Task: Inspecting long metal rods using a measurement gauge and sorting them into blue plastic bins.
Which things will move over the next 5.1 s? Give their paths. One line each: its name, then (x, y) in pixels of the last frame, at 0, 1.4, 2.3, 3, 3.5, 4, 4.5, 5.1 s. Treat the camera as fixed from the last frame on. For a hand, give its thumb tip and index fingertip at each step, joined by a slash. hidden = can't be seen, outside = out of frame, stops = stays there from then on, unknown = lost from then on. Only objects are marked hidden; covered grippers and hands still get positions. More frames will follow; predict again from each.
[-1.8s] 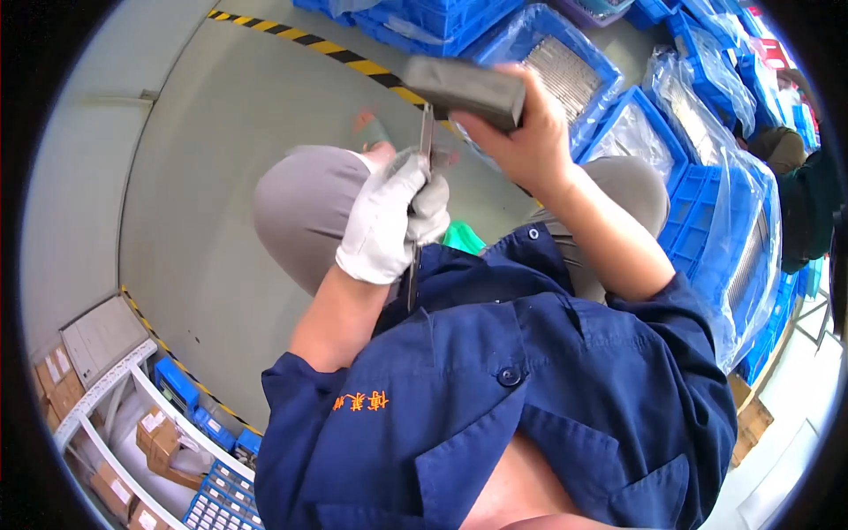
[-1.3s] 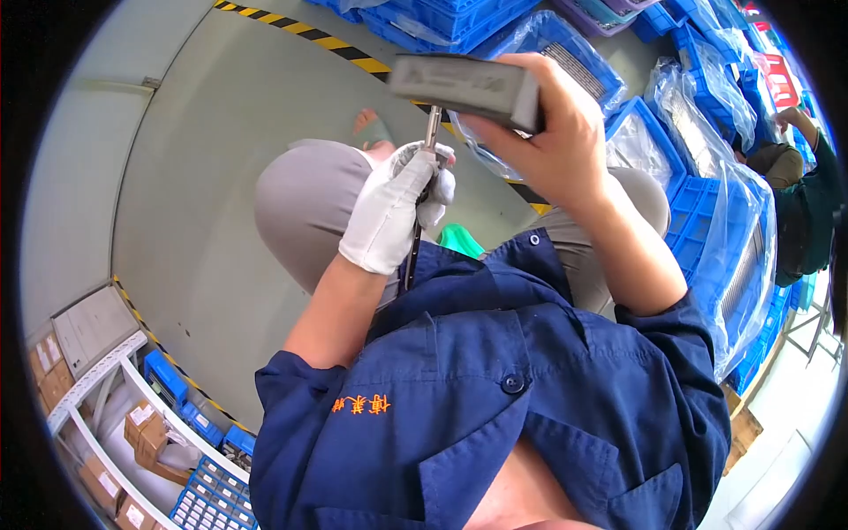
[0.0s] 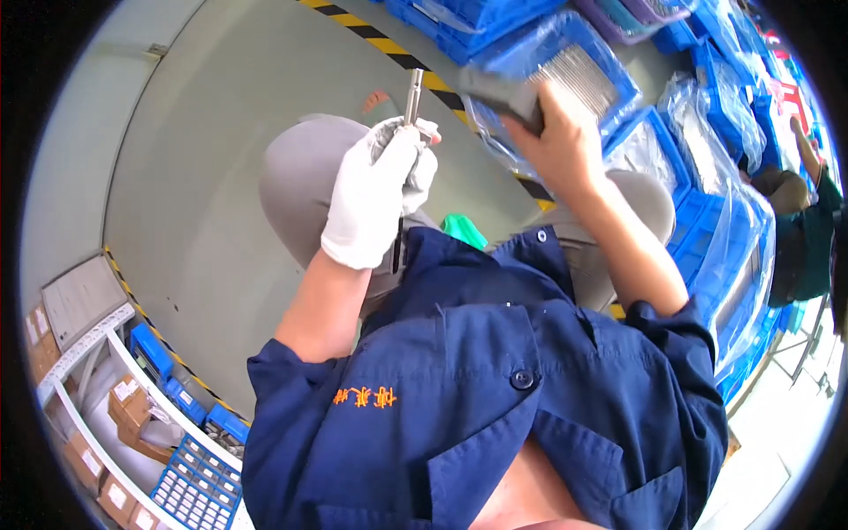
long metal rod: (404, 170) (410, 182) (415, 180) (400, 168) (446, 208) (453, 181) (496, 185) (532, 154)
gray sanding block: (502, 97) (509, 85) (504, 127) (485, 79) (544, 5) outside outside hidden
left hand: (415, 134)/(438, 142) (407, 136)/(443, 141) (419, 134)/(442, 141) (411, 126)/(426, 122) (439, 176)/(465, 172) (452, 177)/(471, 163) (496, 177)/(503, 177) (537, 141)/(541, 141)
right hand: (509, 120)/(521, 90) (504, 111)/(530, 88) (510, 130)/(523, 109) (496, 110)/(509, 75) (546, 10)/outside outside (625, 199)/(623, 196) (602, 186)/(605, 180)

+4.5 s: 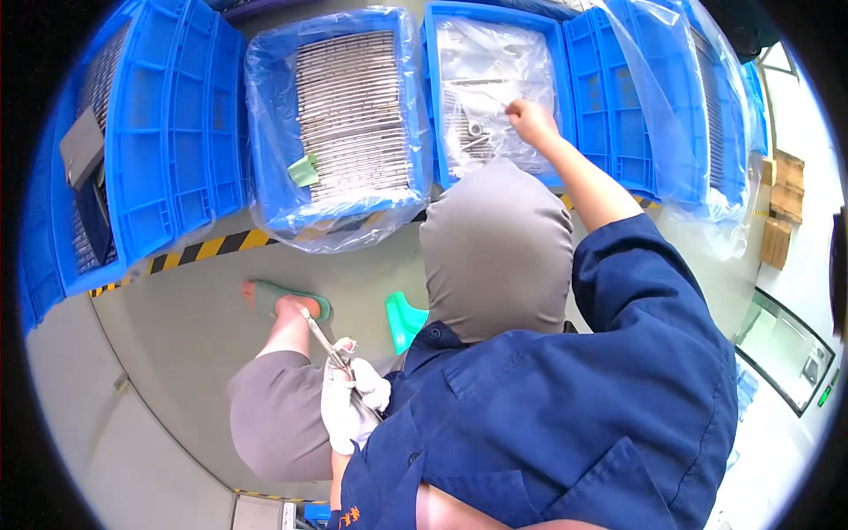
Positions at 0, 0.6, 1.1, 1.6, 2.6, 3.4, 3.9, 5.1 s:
long metal rod: (344, 367) (329, 341) (307, 365) (287, 382) (274, 366) (353, 392) (304, 306) (207, 392)
metal ring gauge: (474, 129) (482, 122) (319, 293) (315, 336) (299, 293) hidden (486, 115) hidden
left hand: (336, 368)/(346, 340) (316, 337)/(328, 300) (305, 376)/(315, 353) (294, 393)/(306, 367) (287, 357)/(279, 341) (358, 374)/(376, 386) (311, 292)/(311, 283) (193, 386)/(201, 376)
right hand: (510, 114)/(506, 111) (478, 122)/(476, 108) (346, 306)/(284, 260) (348, 360)/(280, 319) (302, 322)/(281, 270) outside (479, 126)/(486, 114) (84, 148)/(85, 88)

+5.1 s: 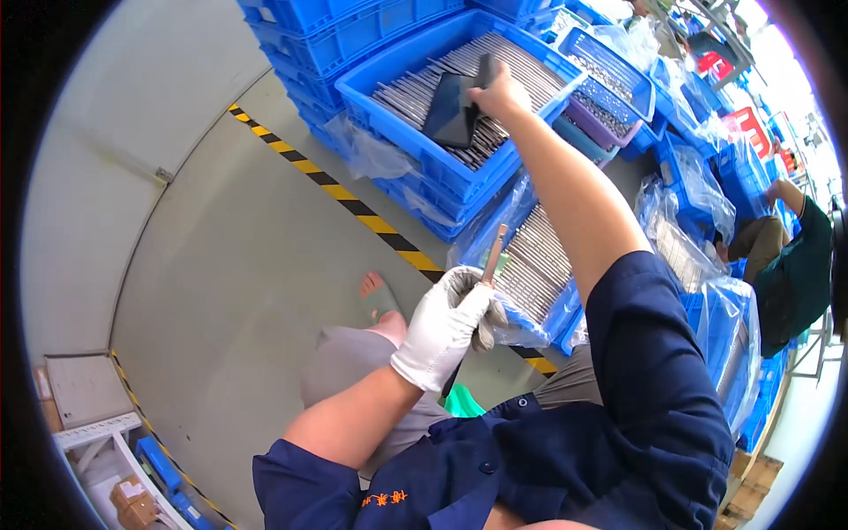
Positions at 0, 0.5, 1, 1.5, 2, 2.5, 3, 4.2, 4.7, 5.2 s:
long metal rod: (480, 294) (459, 319) (468, 401) (469, 407) (447, 427) (439, 429) (447, 421) (438, 426) stops
gray sanding block: (485, 74) (566, 218) (537, 326) (504, 339) (479, 357) (471, 346) (487, 356) (517, 322) (504, 330) (494, 339)
left hand: (486, 282)/(491, 285) (469, 286)/(488, 283) (478, 372)/(496, 371) (482, 377)/(498, 377) (449, 399)/(474, 404) (438, 401)/(467, 404) (454, 392)/(474, 391) (432, 392)/(468, 405) (426, 391)/(463, 410) (423, 392)/(461, 414)
right hand: (475, 85)/(508, 64) (598, 220)/(565, 202) (548, 345)/(569, 304) (516, 359)/(519, 332) (494, 370)/(498, 342) (486, 366)/(490, 344) (493, 371)/(504, 343) (511, 345)/(528, 314) (499, 354)/(509, 323) (488, 364)/(501, 332)

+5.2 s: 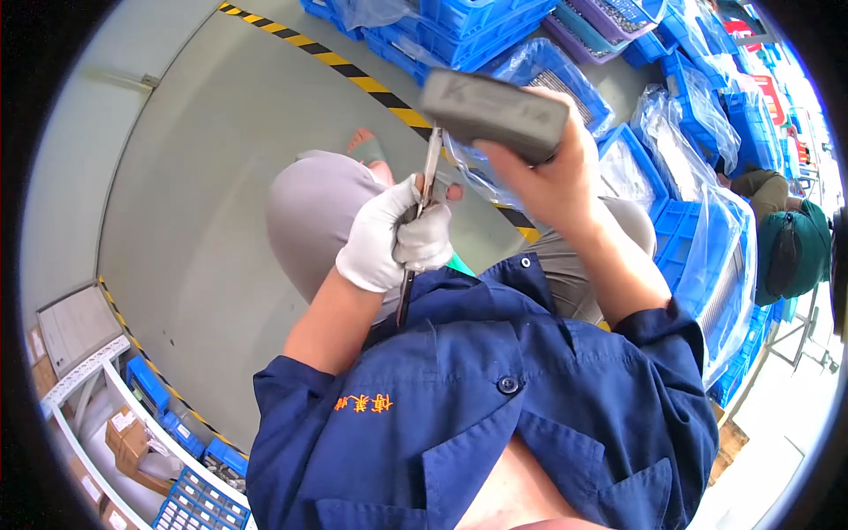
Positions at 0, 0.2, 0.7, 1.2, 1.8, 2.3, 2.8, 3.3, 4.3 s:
long metal rod: (417, 223) (427, 205) (424, 193) (419, 193) (420, 174) (418, 181) (426, 189) (420, 183) (412, 192)
gray sanding block: (494, 115) (494, 157) (504, 149) (515, 120) (506, 140) (490, 117) (483, 96) (512, 108) (488, 112)
left hand: (409, 174)/(453, 198) (423, 168)/(465, 187) (424, 159)/(468, 181) (419, 149)/(464, 168) (432, 142)/(461, 148) (437, 144)/(461, 153) (443, 147)/(459, 148) (434, 151)/(449, 150) (427, 155)/(441, 149)
right hand: (487, 148)/(503, 105) (505, 165)/(510, 134) (515, 155)/(518, 128) (517, 146)/(532, 122) (516, 153)/(524, 130) (501, 146)/(508, 110) (495, 124)/(511, 82) (515, 131)/(532, 100) (499, 140)/(511, 101)

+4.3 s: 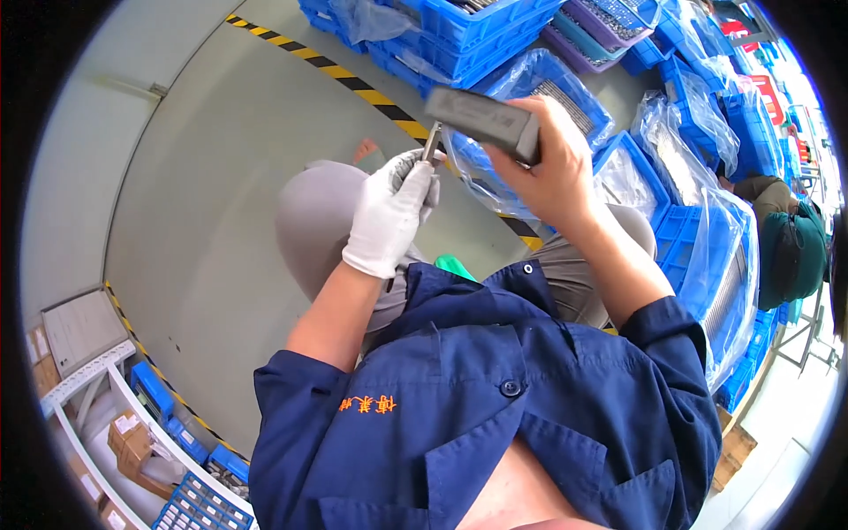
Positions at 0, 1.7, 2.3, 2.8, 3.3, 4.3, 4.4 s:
long metal rod: (412, 203) (423, 167) (484, 211) (513, 203) (508, 203) (563, 150) (559, 160)
gray sanding block: (484, 123) (523, 75) outside stops
metal ring gauge: hidden hidden hidden (584, 221) (584, 216) (628, 142) (630, 147)
left hand: (426, 166)/(440, 160) (411, 119)/(446, 121) (502, 204)/(512, 198) (517, 191)/(523, 191) (516, 188)/(519, 186) (578, 157)/(585, 160) (575, 165)/(578, 171)
right hand: (494, 150)/(505, 111) (517, 87)/(540, 56) (604, 29)/(620, 17) (601, 223)/(598, 220) (584, 218)/(588, 214) (635, 155)/(622, 124) (639, 160)/(623, 128)

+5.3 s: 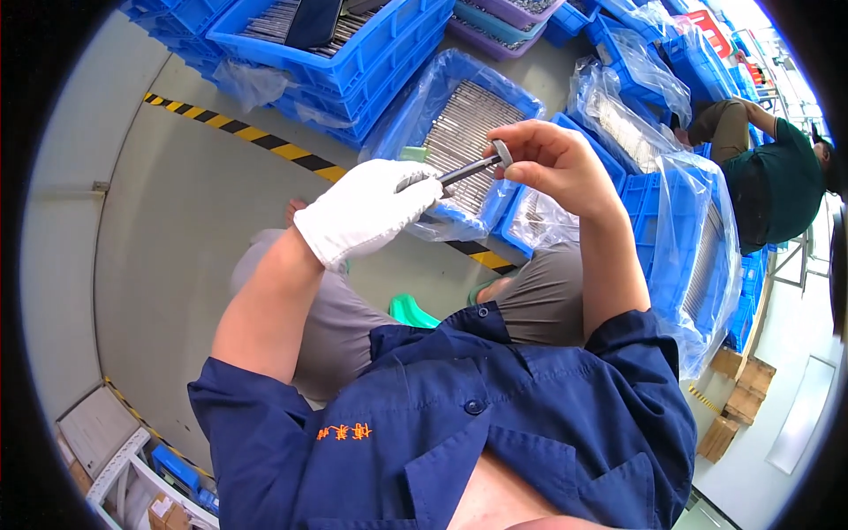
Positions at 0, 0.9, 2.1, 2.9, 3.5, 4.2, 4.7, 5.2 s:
long metal rod: (411, 189) (391, 195) (402, 191) (377, 182) (383, 172) (394, 186) (384, 177) (381, 184)
metal ring gauge: (501, 155) (475, 159) (495, 145) (499, 144) (482, 128) (482, 128) (485, 144) (486, 147)
left hand: (434, 190)/(432, 196) (425, 190)/(425, 179) (418, 186)/(417, 197) (385, 172)/(385, 185) (391, 171)/(389, 166) (398, 181)/(403, 190) (397, 184)/(393, 168) (397, 188)/(393, 174)
right hand: (506, 170)/(490, 133) (474, 168)/(463, 145) (497, 159)/(486, 120) (509, 146)/(500, 116) (483, 144)/(472, 106) (486, 144)/(468, 107) (484, 162)/(470, 123) (481, 165)/(470, 127)

